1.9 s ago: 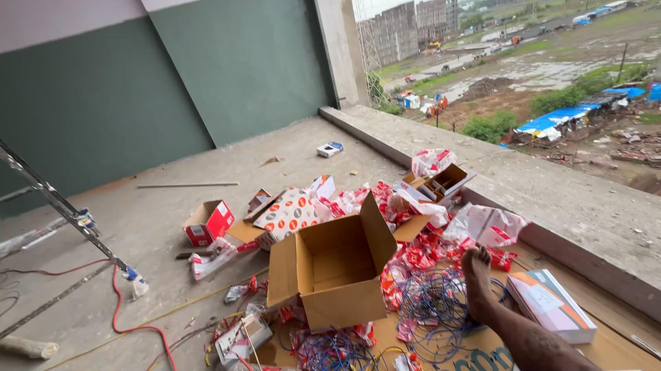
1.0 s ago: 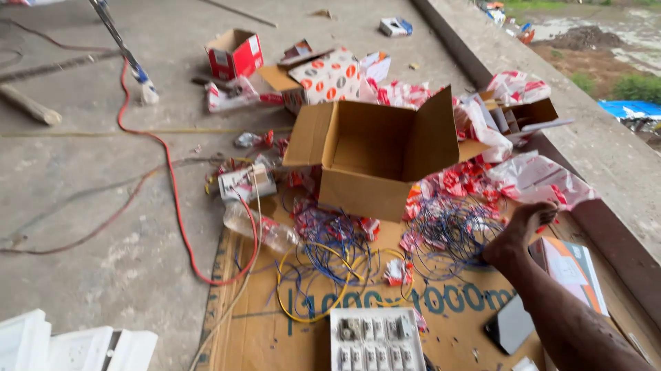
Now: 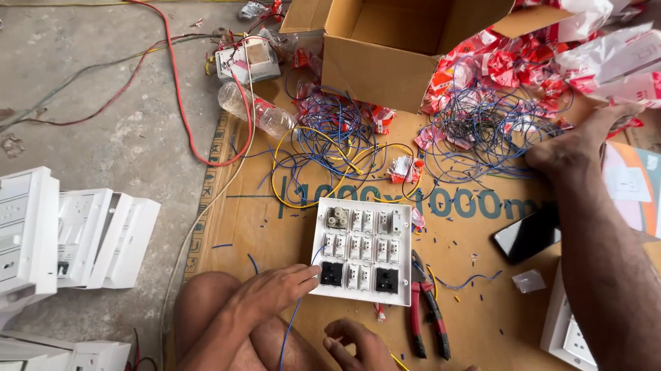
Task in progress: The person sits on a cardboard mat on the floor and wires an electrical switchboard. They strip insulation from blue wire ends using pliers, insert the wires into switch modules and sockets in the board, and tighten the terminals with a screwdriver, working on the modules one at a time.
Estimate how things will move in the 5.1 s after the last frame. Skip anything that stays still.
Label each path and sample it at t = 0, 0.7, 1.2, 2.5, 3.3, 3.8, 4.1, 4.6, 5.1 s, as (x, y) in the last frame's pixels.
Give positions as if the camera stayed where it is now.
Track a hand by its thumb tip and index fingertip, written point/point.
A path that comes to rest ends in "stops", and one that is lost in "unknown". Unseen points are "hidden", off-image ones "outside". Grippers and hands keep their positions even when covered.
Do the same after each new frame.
red-handled pliers: (424, 301) (424, 301) (424, 301) (424, 301) (415, 289) (399, 330) (376, 318) (374, 311) (371, 308)
blue wire: (299, 302) (361, 272) (362, 274) (364, 276) (386, 271) (392, 253) (395, 257) (404, 272) (406, 269)
left hand: (298, 289)/(308, 284) (346, 271)/(347, 265) (349, 278)/(350, 270) (366, 283)/(364, 274) (368, 280)/(363, 278) (367, 272)/(362, 269) (373, 273)/(369, 270) (376, 284)/(373, 280) (376, 282)/(373, 276)
right hand: (328, 342)/(330, 334) (377, 281)/(378, 276) (377, 279)/(377, 272) (377, 279)/(378, 273) (414, 316)/(442, 294) (392, 346)/(399, 321) (374, 349)/(382, 316) (376, 338)/(385, 306) (377, 338)/(386, 306)

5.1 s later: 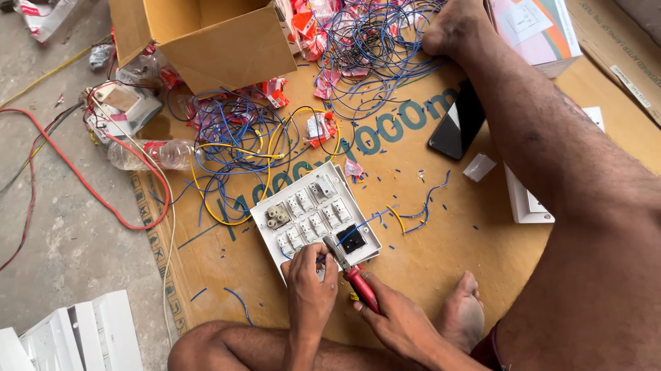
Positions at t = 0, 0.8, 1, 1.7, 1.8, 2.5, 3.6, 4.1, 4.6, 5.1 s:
right hand: (356, 305)/(357, 271) (361, 305)/(366, 287) (355, 306)/(358, 283) (352, 309)/(353, 276) (353, 309)/(355, 276) (350, 311)/(354, 285) (352, 308)/(357, 284) (349, 310)/(355, 287) (352, 309)/(361, 289) (352, 312)/(355, 286)

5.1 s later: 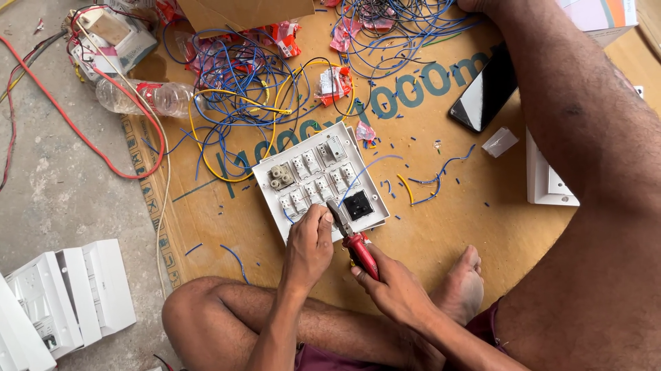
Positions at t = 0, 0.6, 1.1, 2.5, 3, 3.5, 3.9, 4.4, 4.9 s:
red-handled pliers: (354, 242) (357, 241) (357, 243) (397, 203) (397, 203) (397, 203) (397, 203) (397, 203) (427, 202)
blue wire: (352, 183) (358, 190) (361, 192) (323, 222) (324, 220) (325, 220) (324, 221) (324, 220) (308, 213)
left hand: (327, 212)/(326, 218) (331, 215)/(329, 221) (333, 216)/(331, 219) (318, 227)/(314, 223) (318, 226)/(316, 222) (318, 226)/(316, 221) (319, 227)/(317, 221) (319, 226)/(314, 223) (306, 219)/(304, 217)
right hand: (353, 270)/(358, 245) (361, 269)/(364, 247) (359, 269)/(362, 252) (336, 222)/(340, 215) (337, 219)/(338, 213) (338, 220)/(338, 213) (337, 221)/(338, 214) (358, 206)/(357, 195) (423, 217)/(430, 208)

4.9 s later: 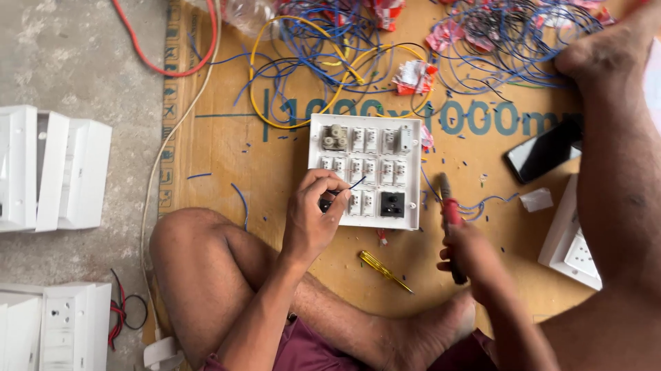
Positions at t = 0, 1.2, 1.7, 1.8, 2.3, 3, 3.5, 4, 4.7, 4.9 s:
red-handled pliers: (451, 218) (371, 219) (371, 215) (369, 213) (351, 193) (346, 183) (355, 188) (354, 182) (345, 161) (336, 152)
blue wire: (352, 187) (354, 188) (352, 187) (351, 185) (325, 172) (320, 167) (336, 164) (329, 161) (318, 159) (311, 154)
left hand: (348, 191)/(345, 189) (349, 195)/(343, 191) (344, 193)/(344, 188) (340, 195)/(343, 191) (316, 181)/(318, 170) (315, 168)/(311, 168) (324, 180)/(325, 177) (319, 175)/(319, 167) (329, 155)/(331, 166) (322, 143)/(325, 166)
right hand: (444, 232)/(447, 225) (372, 251)/(380, 216) (371, 245)/(377, 227) (369, 243)/(378, 231) (356, 223)/(363, 190) (355, 213)/(367, 201) (366, 221)/(381, 210) (365, 213)/(372, 192) (353, 174)/(365, 163) (345, 164)/(361, 155)

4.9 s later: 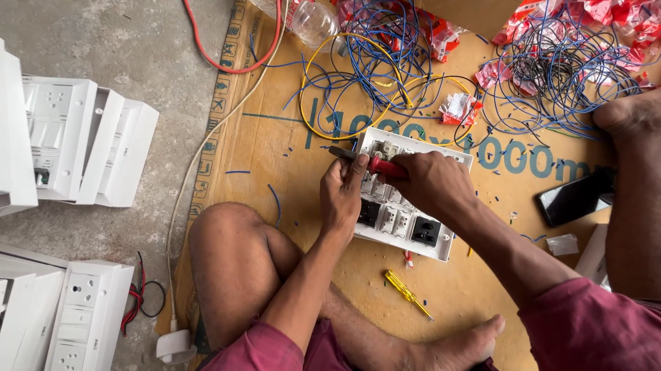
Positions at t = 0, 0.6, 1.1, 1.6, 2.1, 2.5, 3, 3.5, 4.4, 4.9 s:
red-handled pliers: (377, 166) (381, 155) (386, 148) (479, 119) (485, 234) (494, 240) stops
blue wire: (350, 165) (352, 153) (355, 155) (356, 189) (359, 208) (358, 204) (349, 212) (352, 210) (347, 214) (353, 214)
white switchboard with switch modules: (405, 194) (403, 188) (399, 192) (401, 191) (423, 203) stops
left hand: (364, 156)/(360, 178) (368, 142)/(347, 176) (371, 135)/(354, 173) (375, 171)/(362, 188) (345, 230)/(349, 216) (343, 229)/(333, 226) (323, 231)/(337, 247) (326, 242)/(325, 232) (325, 241)/(322, 246) (336, 248)/(316, 230)
right hand: (383, 178)/(396, 172) (386, 167)/(395, 163) (387, 161)/(395, 158) (461, 137)/(468, 147) (454, 241)/(465, 220) (355, 225)/(350, 209) (351, 226)/(348, 218) (355, 229)/(346, 217) (353, 234)/(345, 225) (350, 237)/(344, 227)

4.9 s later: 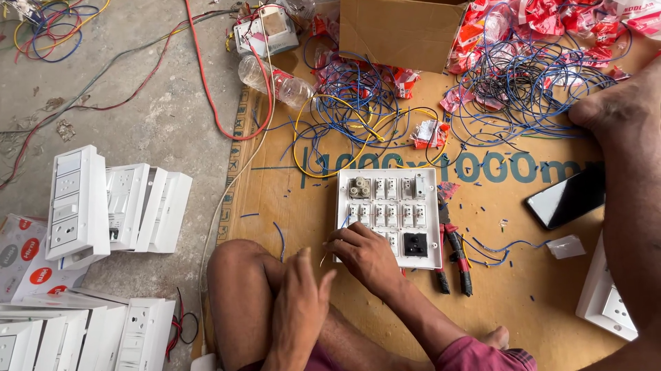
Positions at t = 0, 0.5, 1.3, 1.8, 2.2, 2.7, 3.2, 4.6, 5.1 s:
left hand: (326, 268)/(309, 253) (318, 259)/(324, 269) (323, 262)/(326, 268) (316, 270)/(312, 259) (321, 263)/(326, 270) (323, 263)/(324, 273) (318, 275)/(320, 255) unknown
right hand: (336, 256)/(329, 248) (334, 253)/(331, 248) (333, 251)/(329, 246) (334, 252)/(325, 244) (334, 250)/(327, 244) (336, 250)/(326, 242) (337, 252)/(327, 243) outside outside

